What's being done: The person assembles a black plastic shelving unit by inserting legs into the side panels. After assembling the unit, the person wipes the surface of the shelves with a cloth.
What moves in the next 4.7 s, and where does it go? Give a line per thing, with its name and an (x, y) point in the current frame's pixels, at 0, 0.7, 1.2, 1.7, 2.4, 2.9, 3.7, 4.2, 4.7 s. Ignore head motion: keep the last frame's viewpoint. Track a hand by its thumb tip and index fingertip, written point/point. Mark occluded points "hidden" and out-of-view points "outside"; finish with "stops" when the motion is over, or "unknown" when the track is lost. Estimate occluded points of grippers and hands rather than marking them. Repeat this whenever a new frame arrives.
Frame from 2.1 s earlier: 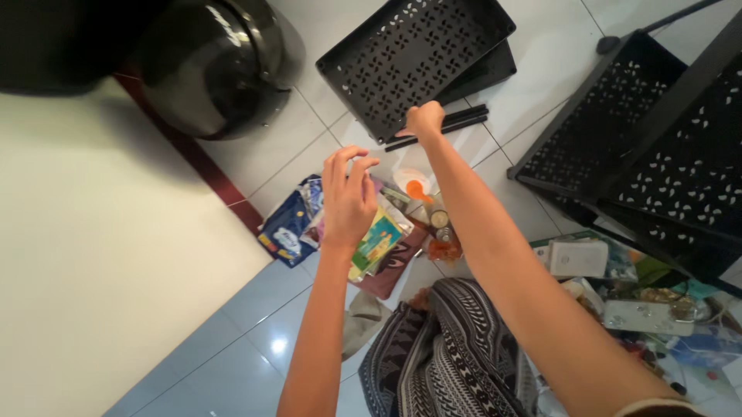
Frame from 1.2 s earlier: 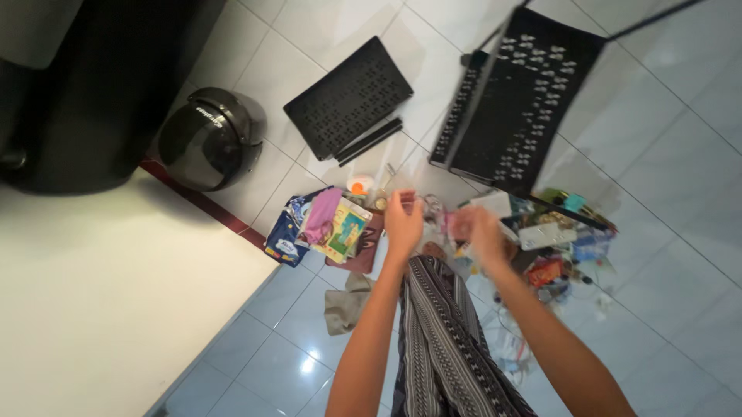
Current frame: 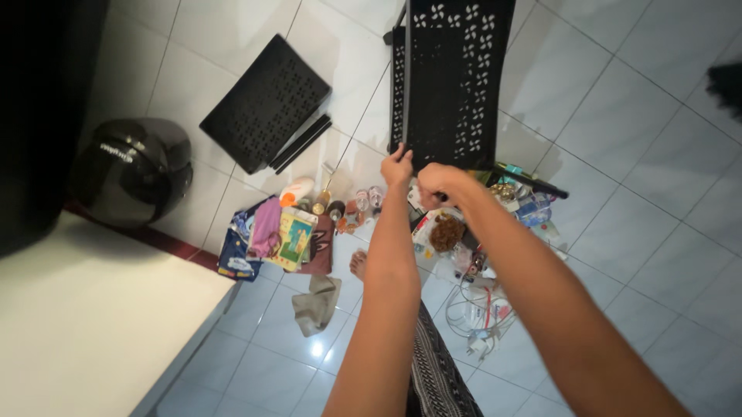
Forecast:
black perforated shelf tray: (454, 75) (407, 75) (398, 73) (427, 32) outside outside outside outside outside
black wheeled rack base: (400, 87) hidden hidden hidden hidden hidden outside outside outside
black rod: (531, 183) (538, 117) (540, 82) outside outside outside outside outside outside
black rod: (434, 185) (431, 182) (459, 179) (512, 104) outside outside outside outside outside
black rod: hidden hidden hidden outside outside outside (326, 5) (365, 44) (386, 23)
black rod: hidden hidden (268, 64) (309, 31) outside outside (339, 33) (371, 49) (392, 28)
left hand: (411, 146)/(401, 137) (419, 151)/(411, 150) (390, 143)/(371, 129) (344, 84)/(301, 50) outside outside (369, 59)/(362, 57) (464, 10)/(465, 16) outside
right hand: (436, 197)/(437, 199) (427, 205)/(425, 199) (452, 182)/(451, 188) (516, 121)/(516, 122) outside outside outside outside outside

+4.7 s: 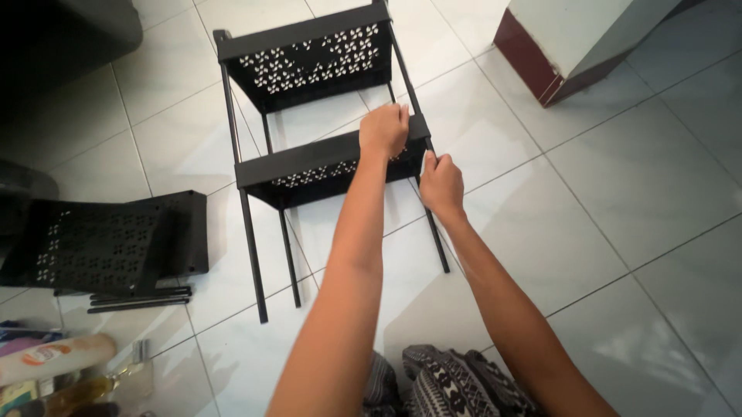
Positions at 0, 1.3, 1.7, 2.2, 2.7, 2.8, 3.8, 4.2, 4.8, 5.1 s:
black perforated shelf tray: (325, 166) (329, 144) (313, 122) (328, 144) (348, 163) (346, 161) (341, 154) (347, 159) (379, 149) (386, 148)
black wheeled rack base: (308, 58) (317, 43) (319, 31) (322, 56) (328, 58) (328, 54) (306, 84) (306, 85) (314, 75) (316, 77)
black rod: (438, 197) (433, 185) (435, 208) (440, 238) (468, 234) (457, 220) (459, 184) (462, 194) (440, 196) (440, 196)
black rod: (436, 232) (428, 151) (438, 201) (451, 228) (461, 220) (454, 210) (466, 202) (464, 218) (450, 236) (450, 236)
black rod: (253, 255) (254, 228) (204, 196) (223, 229) (271, 260) (265, 255) (270, 259) (280, 263) (324, 276) (325, 274)
black rod: (290, 257) (296, 229) (268, 229) (277, 259) (306, 263) (304, 262) (302, 255) (302, 266) hidden hidden
left hand: (405, 105)/(400, 119) (442, 100)/(408, 90) (439, 69)/(399, 63) (459, 99)/(418, 86) (469, 126)/(435, 110) (468, 123)/(432, 108) (249, 174)/(213, 163) (268, 190)/(260, 188) (302, 157)/(260, 170) (278, 134)/(275, 142)
right hand: (426, 149)/(431, 167) (428, 183)/(435, 186) (421, 176)/(421, 191) (440, 198)/(438, 212) (445, 206)/(453, 214) (445, 204)/(450, 217) (456, 183)/(467, 174) (461, 183)/(477, 170) (315, 220)/(322, 225) (321, 222)/(318, 242)

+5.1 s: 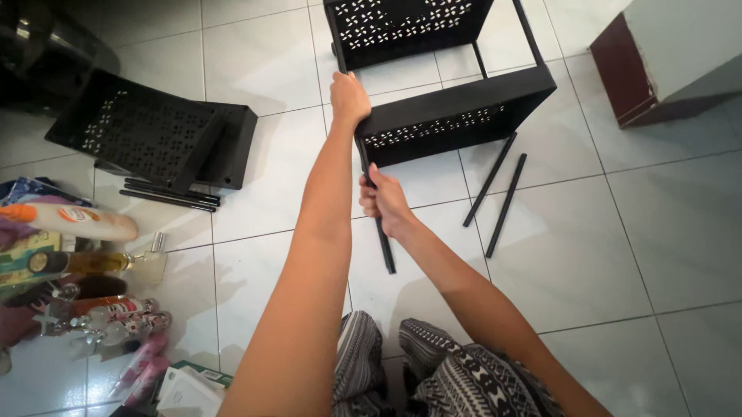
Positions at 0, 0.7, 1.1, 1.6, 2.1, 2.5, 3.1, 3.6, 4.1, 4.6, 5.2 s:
black perforated shelf tray: (452, 118) (449, 114) (448, 116) (451, 119) (457, 99) (453, 96) (429, 125) (399, 152) (393, 148) (350, 164) (351, 173)
black wheeled rack base: (406, 25) (404, 26) (392, 36) (391, 46) (387, 52) (392, 48) (377, 45) (381, 52) (373, 53) (374, 57) (365, 75)
black rod: (377, 208) (433, 259) (503, 191) (518, 196) stops
black rod: hidden (383, 216) (388, 217) (385, 226) (391, 222) (402, 229) (503, 215) (503, 218) (511, 207) stops
left hand: (353, 71)/(346, 80) (352, 63)/(346, 71) (350, 76)/(347, 87) (347, 84)/(343, 91) (357, 71)/(355, 73) (356, 58)/(355, 63) (330, 85)/(326, 93) (306, 106)/(286, 98) (442, 72)/(423, 54) (466, 80)/(458, 89) (468, 83)/(458, 87)
right hand: (373, 167)/(365, 186) (432, 223)/(423, 237) (502, 180)/(502, 192) (445, 174)/(458, 167) (370, 173)/(375, 185) (381, 185)/(382, 193) (507, 178)/(506, 185) (500, 185)/(512, 187) (505, 123)/(487, 116) (454, 156)/(448, 162) (467, 168)/(458, 171)

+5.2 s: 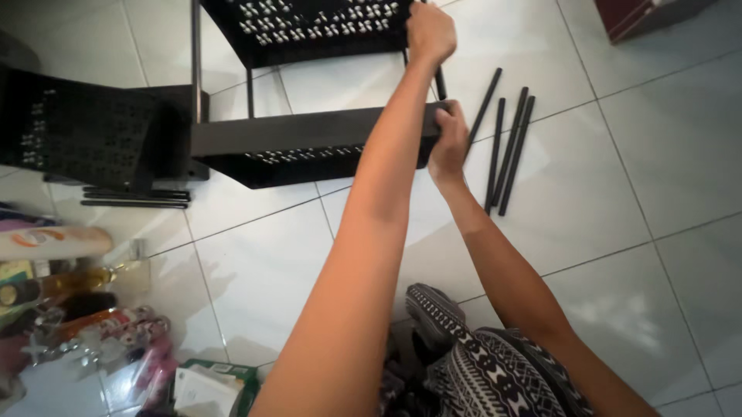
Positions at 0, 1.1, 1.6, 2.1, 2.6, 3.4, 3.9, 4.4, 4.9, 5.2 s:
black perforated shelf tray: (319, 145) (351, 109) (297, 94) (257, 88) (303, 111) (286, 111) (272, 112) (256, 97) (264, 87) (297, 101)
black wheeled rack base: (313, 25) outside outside outside outside outside outside (365, 13) (383, 11) (373, 6)
black rod: hidden hidden hidden hidden hidden (428, 65) (399, 66) (398, 42) (405, 18) (411, 62)
right hand: (441, 121)/(432, 125) (446, 3)/(441, 39) outside outside (435, 76)/(439, 91) (405, 63)/(409, 87) (405, 31)/(402, 46) (414, 98)/(409, 117) (398, 102)/(394, 116) (420, 88)/(408, 104)

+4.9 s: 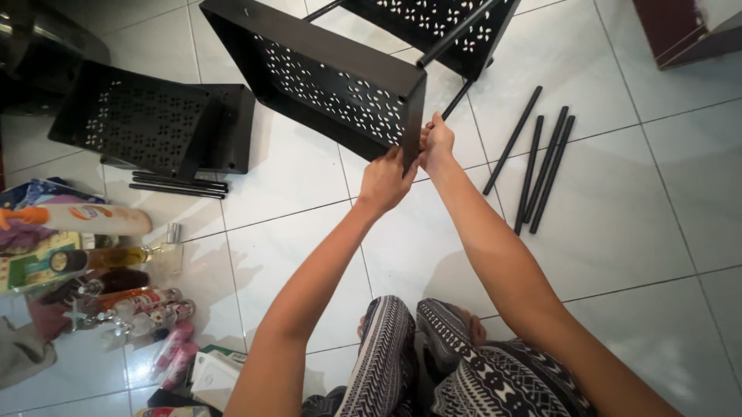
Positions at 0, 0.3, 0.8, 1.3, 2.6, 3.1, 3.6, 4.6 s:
black perforated shelf tray: (322, 87) (350, 102) (325, 137) (169, 110) (147, 118) stops
black wheeled rack base: (435, 25) (426, 21) (475, 22) (436, 29) (411, 41) (395, 46) (375, 49) (426, 62)
black rod: (458, 32) (459, 76) (460, 127) (445, 145) (448, 124) (424, 160) (408, 166) (424, 274)
left hand: (418, 165)/(408, 158) (442, 187)/(433, 189) (385, 206)/(374, 203) (190, 179)/(175, 172) (456, 118)/(444, 130) (449, 120)/(442, 144) (432, 130)/(427, 152) (428, 272)/(434, 271)
right hand: (440, 113)/(435, 127) (463, 102)/(451, 116) (461, 116)/(454, 133) (425, 151)/(420, 166) (498, 46)/(527, 45) (450, 46)/(464, 48) (434, 51)/(463, 40) (471, 45)/(461, 21)

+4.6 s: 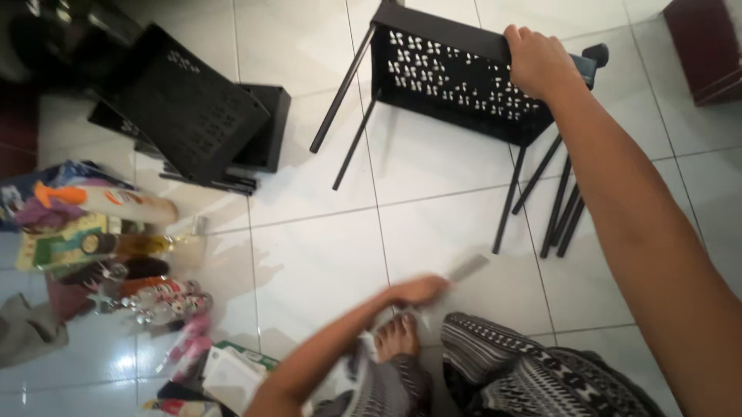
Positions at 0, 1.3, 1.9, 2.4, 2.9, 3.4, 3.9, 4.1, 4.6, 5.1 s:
black wheeled rack base: (470, 75) (453, 83) (426, 83) (414, 73) (420, 71) (459, 87) (450, 88) (448, 89) (467, 97) (474, 75)
black rod: (441, 284) (652, 231) (652, 231) (652, 231) (652, 231) (652, 231) (628, 211) (601, 201) (580, 194) (571, 204)
black rod: (509, 199) (510, 191) (511, 208) (520, 191) (521, 185) (609, 218) (575, 220) stops
left hand: (447, 282)/(451, 282) (527, 79)/(541, 57) (504, 68)/(510, 48) (492, 43)/(495, 20) (501, 26)/(506, 11) (545, 54)/(552, 48) (522, 70)/(540, 54) (517, 88)/(556, 46) (370, 121)/(345, 97) (394, 132)/(388, 137)
right hand: (517, 63)/(509, 39) (500, 165)/(516, 162) (504, 170)/(496, 179) (505, 150)/(500, 161) (497, 169)/(497, 172) (602, 193)/(607, 199) (611, 223)/(626, 214) (581, 206)/(599, 199) (565, 199)/(589, 195) (400, 168)/(394, 181)

